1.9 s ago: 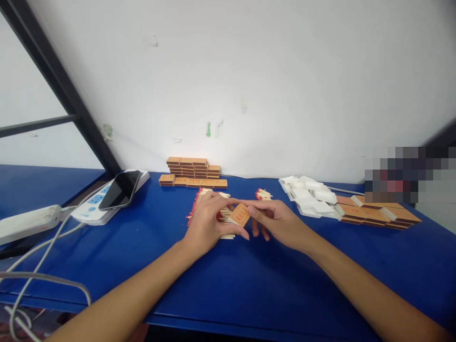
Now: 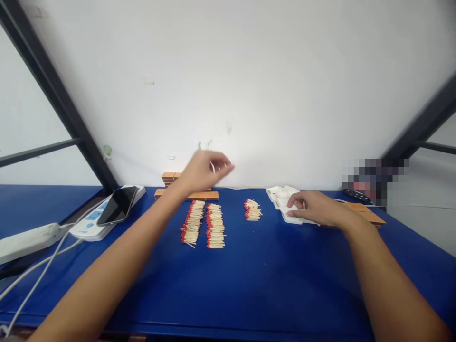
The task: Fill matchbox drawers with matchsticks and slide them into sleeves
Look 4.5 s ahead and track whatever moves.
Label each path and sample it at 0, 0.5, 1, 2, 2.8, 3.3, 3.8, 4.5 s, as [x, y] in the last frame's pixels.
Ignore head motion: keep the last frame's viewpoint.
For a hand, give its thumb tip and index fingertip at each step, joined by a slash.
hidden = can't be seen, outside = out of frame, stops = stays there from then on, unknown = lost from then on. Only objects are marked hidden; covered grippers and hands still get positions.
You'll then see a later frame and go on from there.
white matchbox drawer: [294, 217] [292, 218] [237, 212] [226, 210] [225, 213] [231, 222] stops
red-tipped matchstick: hidden hidden hidden hidden [252, 220] [234, 222] hidden hidden
left hand: [233, 164]/[230, 169] [227, 217]/[225, 220] [232, 227]/[228, 205] [225, 217]/[223, 205] [223, 220]/[222, 209] [228, 230]/[229, 216] stops
right hand: [289, 212]/[290, 209] [279, 212]/[290, 203] [243, 202]/[238, 210] [252, 209]/[255, 214] [253, 217]/[257, 222] [241, 219]/[243, 224] [258, 208]/[259, 213] [259, 218]/[261, 222]

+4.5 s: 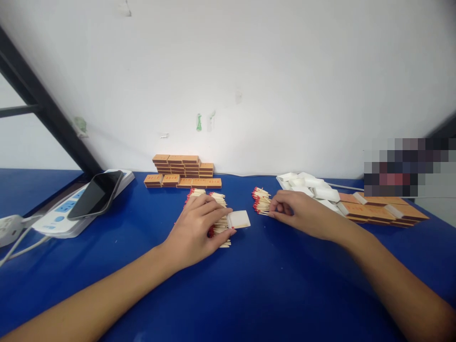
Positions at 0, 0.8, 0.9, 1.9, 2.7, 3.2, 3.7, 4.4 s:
red-tipped matchstick: hidden hidden hidden [262, 211] [262, 214] [243, 231] hidden hidden
right hand: [272, 212]/[273, 216] [271, 215]/[274, 220] [271, 214]/[274, 220] [272, 210]/[273, 215] [269, 212]/[272, 218] [252, 224]/[252, 229] [270, 210]/[269, 216] [261, 210]/[265, 216]

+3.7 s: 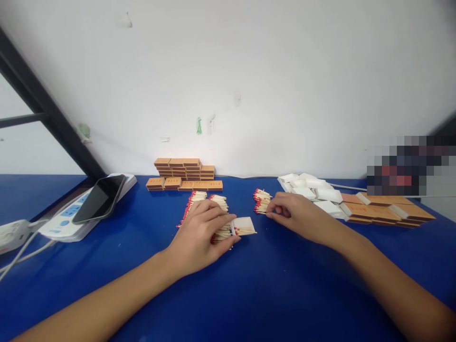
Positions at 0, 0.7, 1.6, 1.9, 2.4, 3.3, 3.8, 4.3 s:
red-tipped matchstick: hidden hidden [261, 213] [262, 213] [243, 227] hidden hidden hidden
right hand: [271, 212]/[270, 217] [262, 211]/[266, 218] [269, 210]/[271, 217] [273, 210]/[275, 216] [252, 221]/[252, 227] [271, 211]/[273, 218] [270, 215]/[271, 219] [264, 214]/[267, 221]

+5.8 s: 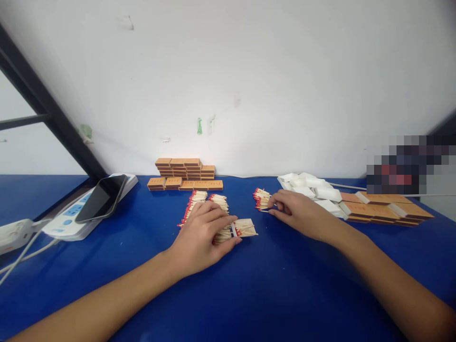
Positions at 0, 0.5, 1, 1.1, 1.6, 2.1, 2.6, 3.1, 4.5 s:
red-tipped matchstick: [265, 210] [265, 210] [265, 211] [264, 212] [244, 226] hidden hidden hidden hidden
right hand: [274, 210]/[272, 212] [273, 210]/[273, 213] [274, 209]/[274, 214] [273, 209]/[274, 215] [253, 222]/[252, 226] [255, 223]/[255, 227] [256, 224]/[257, 227] [253, 226]/[253, 229] [270, 207]/[270, 211]

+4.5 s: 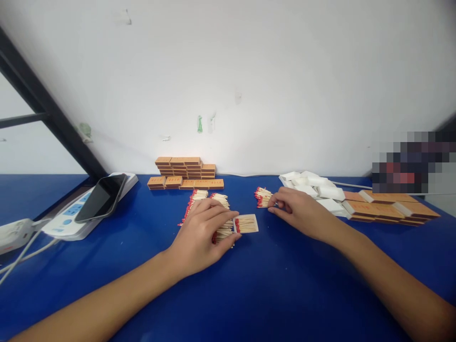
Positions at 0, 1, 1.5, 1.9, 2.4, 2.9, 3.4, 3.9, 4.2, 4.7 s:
white matchbox drawer: [246, 224] [246, 225] [246, 227] [244, 226] [247, 228] [251, 238] [246, 229] [244, 226] [246, 228] [247, 230]
red-tipped matchstick: hidden [263, 212] [264, 212] [245, 224] hidden hidden hidden hidden hidden hidden
red-tipped matchstick: hidden hidden hidden hidden hidden [264, 207] [253, 213] [243, 228] hidden hidden
left hand: [241, 233]/[243, 216] [240, 235]/[243, 217] [240, 237]/[243, 218] [240, 237]/[242, 218] [242, 239]/[244, 221] [245, 249]/[250, 228] [241, 241]/[243, 222] stops
right hand: [272, 207]/[271, 210] [269, 210]/[271, 214] [269, 209]/[273, 214] [254, 220]/[257, 225] [264, 205]/[267, 211] [271, 207]/[270, 209] [260, 212]/[264, 218] [251, 227]/[252, 231] [268, 199]/[268, 205] [269, 205]/[270, 209]

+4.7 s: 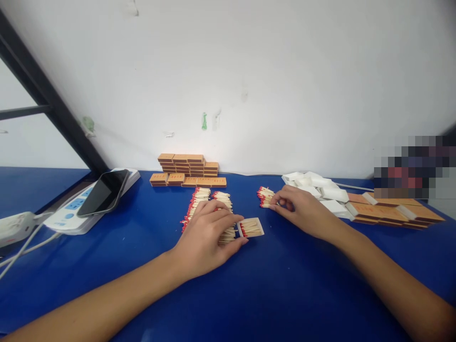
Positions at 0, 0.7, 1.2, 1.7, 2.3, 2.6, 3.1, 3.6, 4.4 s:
red-tipped matchstick: [266, 206] [266, 207] [247, 223] hidden hidden hidden hidden hidden hidden
red-tipped matchstick: hidden hidden hidden [267, 205] [258, 211] [247, 223] hidden hidden hidden
red-tipped matchstick: hidden hidden hidden hidden hidden hidden [267, 205] [267, 205] [247, 222]
right hand: [273, 204]/[273, 208] [272, 205]/[275, 211] [257, 223]/[258, 227] [275, 202]/[275, 207] [267, 209]/[270, 215] [255, 220]/[255, 224] [273, 206]/[274, 210] [273, 205]/[274, 209] [256, 221]/[253, 225]

